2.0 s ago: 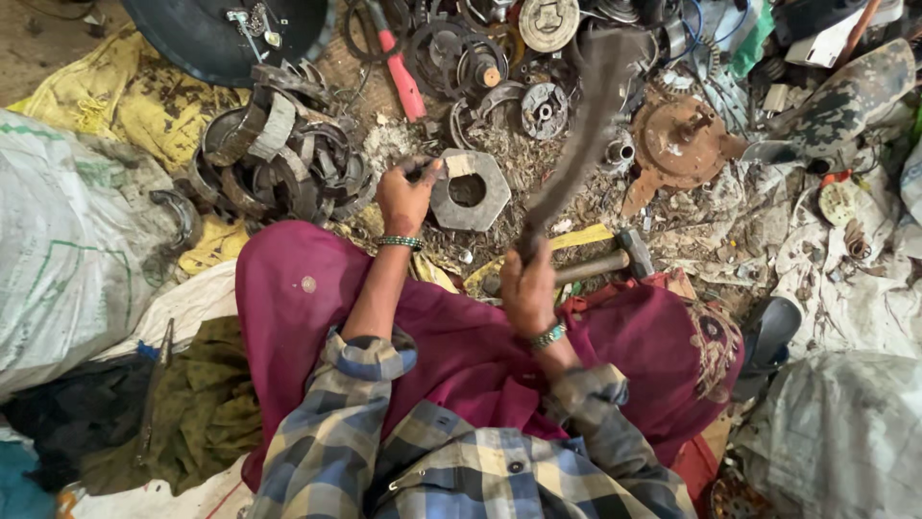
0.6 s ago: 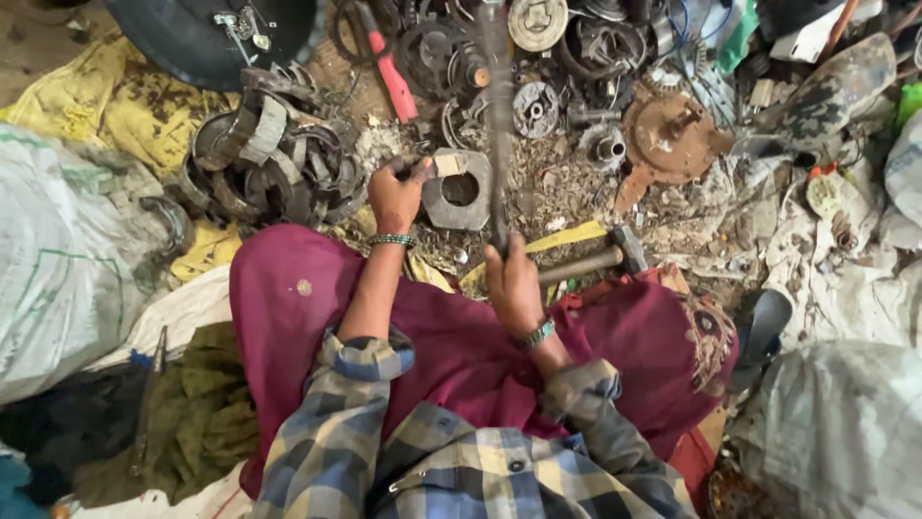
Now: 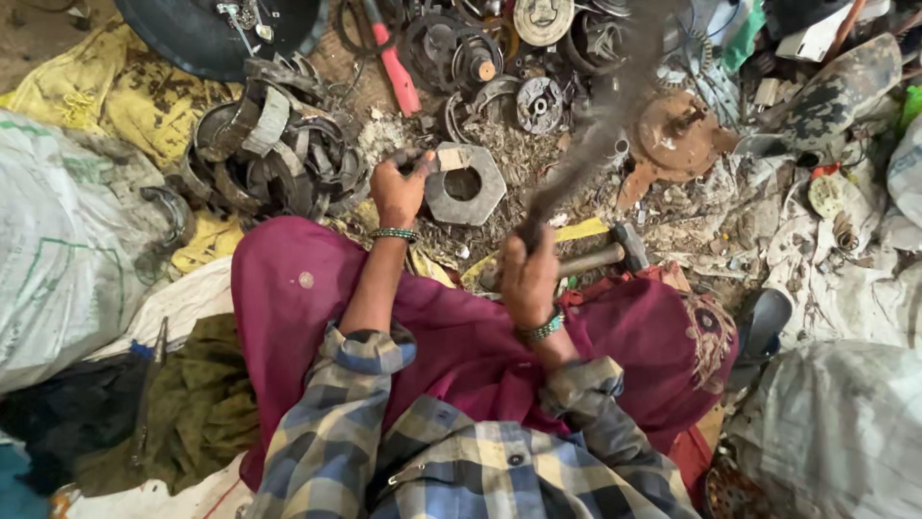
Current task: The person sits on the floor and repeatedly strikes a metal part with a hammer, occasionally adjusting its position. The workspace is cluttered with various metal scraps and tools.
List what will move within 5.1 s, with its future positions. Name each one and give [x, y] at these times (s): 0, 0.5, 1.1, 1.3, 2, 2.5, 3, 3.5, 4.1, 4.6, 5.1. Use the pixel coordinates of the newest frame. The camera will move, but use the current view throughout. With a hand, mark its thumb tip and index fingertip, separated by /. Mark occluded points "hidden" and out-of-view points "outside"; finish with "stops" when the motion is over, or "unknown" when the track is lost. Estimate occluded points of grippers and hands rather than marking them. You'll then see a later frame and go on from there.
long curved metal blade with dark handle: [602, 137] [553, 130] [622, 141] [464, 163] [472, 149] [464, 168] [464, 159] [478, 155] [464, 167] [503, 156] [604, 182]
right hand: [517, 242]/[516, 235] [507, 241]/[516, 242] [513, 244]/[513, 245] [471, 247]/[485, 241] [472, 248]/[493, 232] [474, 245]/[492, 235] [471, 238]/[491, 235] [483, 248]/[480, 233] [469, 243]/[485, 241] [480, 235]/[495, 232] [499, 237]/[506, 233]

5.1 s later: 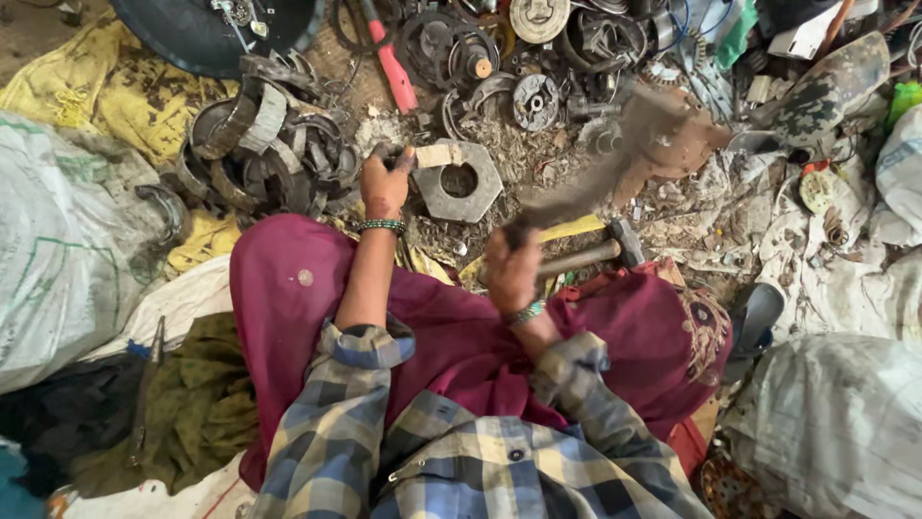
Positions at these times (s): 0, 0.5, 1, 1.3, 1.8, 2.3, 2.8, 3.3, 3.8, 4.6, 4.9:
long curved metal blade with dark handle: [598, 180] [661, 216] [660, 144] [462, 166] [459, 169] [458, 157] [524, 161] [659, 214] [590, 125] [449, 168] [625, 128]
right hand: [495, 236]/[502, 231] [509, 238]/[511, 234] [512, 239]/[515, 233] [464, 244]/[480, 238] [462, 243]/[476, 238] [470, 245]/[487, 237] [486, 237]/[497, 233] [509, 237]/[510, 234] [504, 236]/[509, 230] [457, 246]/[474, 239] [503, 230]/[509, 228]

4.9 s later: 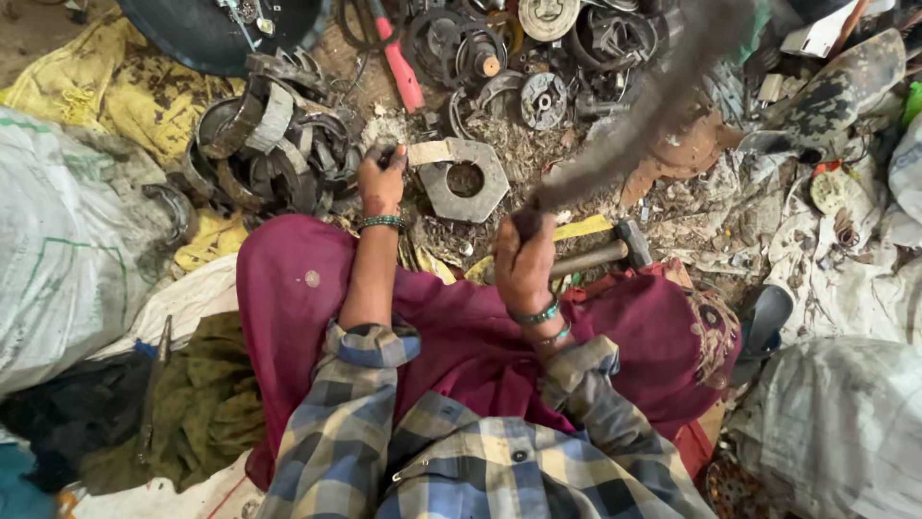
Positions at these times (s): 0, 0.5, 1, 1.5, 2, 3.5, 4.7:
long curved metal blade with dark handle: [634, 130] [544, 115] [508, 117] [446, 131] [454, 136] [511, 129] [506, 182]
curved brake shoe with tan lining: [422, 151] [421, 149] [420, 152] [419, 152] [422, 158] [426, 154] [447, 151]
left hand: [401, 149]/[395, 150] [400, 148]/[395, 147] [399, 149]/[394, 152] [400, 151]/[399, 152] [402, 149]/[394, 146] [403, 152]/[400, 155] [441, 170]/[414, 145]
right hand: [508, 231]/[514, 229] [502, 230]/[507, 230] [494, 237]/[502, 238] [463, 232]/[478, 229] [457, 218]/[471, 215] [479, 231]/[496, 228] [498, 264]/[510, 263]

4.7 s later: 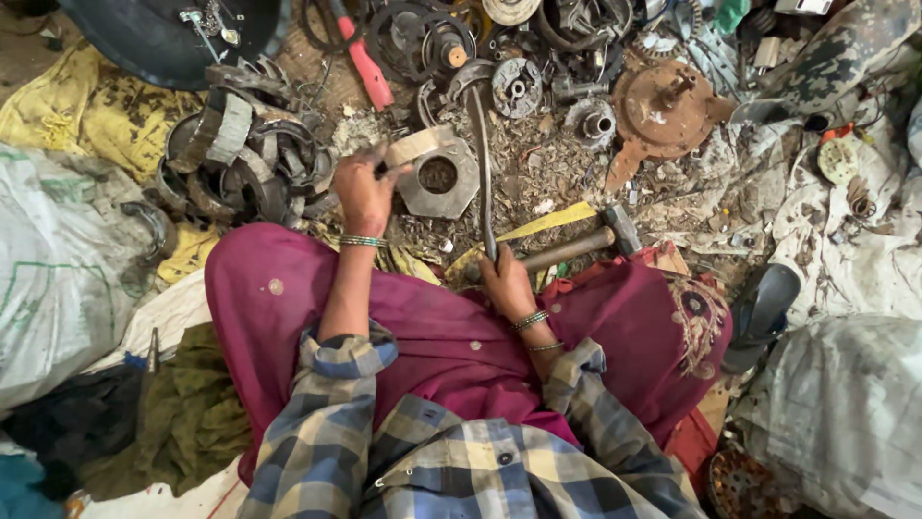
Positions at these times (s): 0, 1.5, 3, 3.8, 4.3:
long curved metal blade with dark handle: [484, 173] [615, 145] [516, 121] [465, 165] [490, 152]
curved brake shoe with tan lining: [416, 146] [440, 161] [437, 162] [435, 161] [444, 164]
left hand: [412, 165]/[384, 142] [419, 181]/[408, 180] [408, 164]/[412, 154] [421, 174]/[426, 166] [413, 176]/[414, 180]
right hand: [480, 256]/[494, 254] [511, 238]/[521, 237] [498, 241]/[508, 231] [480, 241]/[496, 236] [493, 242]/[509, 228]

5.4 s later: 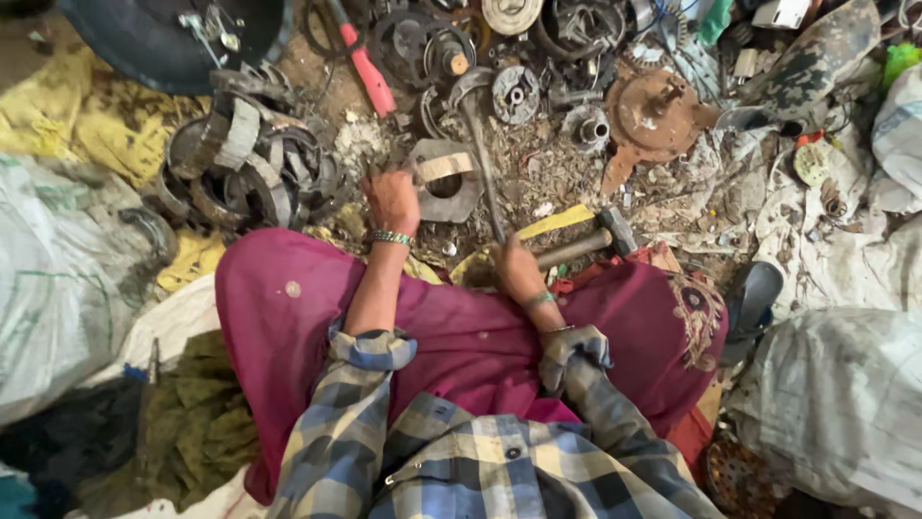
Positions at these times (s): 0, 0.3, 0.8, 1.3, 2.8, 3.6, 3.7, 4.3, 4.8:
long curved metal blade with dark handle: [483, 166] [554, 125] [475, 164] [489, 167] [565, 140] [526, 128] [586, 123] [538, 139] [508, 120]
curved brake shoe with tan lining: [441, 166] [443, 172] [442, 170] [455, 164] [465, 177] stops
left hand: [413, 181]/[412, 184] [416, 185]/[411, 189] [426, 188]/[418, 179] [460, 175]/[441, 156] [446, 153]/[432, 185] stops
right hand: [495, 243]/[509, 239] [517, 232]/[526, 232] [488, 253]/[505, 246] [493, 250]/[506, 244] [519, 230]/[525, 230] [516, 229]/[522, 236] [531, 225]/[534, 226] [508, 226]/[519, 223] [502, 216]/[510, 221]

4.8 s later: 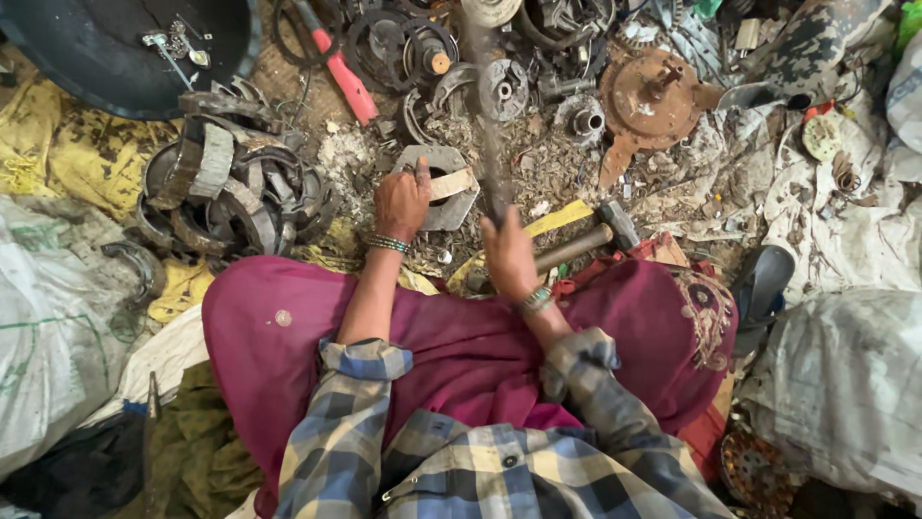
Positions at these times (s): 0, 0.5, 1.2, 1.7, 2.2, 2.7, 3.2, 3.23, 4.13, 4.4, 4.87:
long curved metal blade with dark handle: [487, 123] [486, 125] [472, 139] [500, 125] [505, 128] [505, 131] [480, 146] [472, 149] [474, 170] [511, 123] [474, 143]
right hand: [488, 223]/[497, 226] [494, 229]/[502, 232] [487, 233]/[500, 231] [497, 220]/[508, 227] [501, 230]/[507, 232] [499, 235]/[506, 236] [493, 241]/[503, 241] [490, 243]/[502, 242] [482, 248]/[496, 244] [497, 246]/[507, 245] [486, 259]/[497, 251]

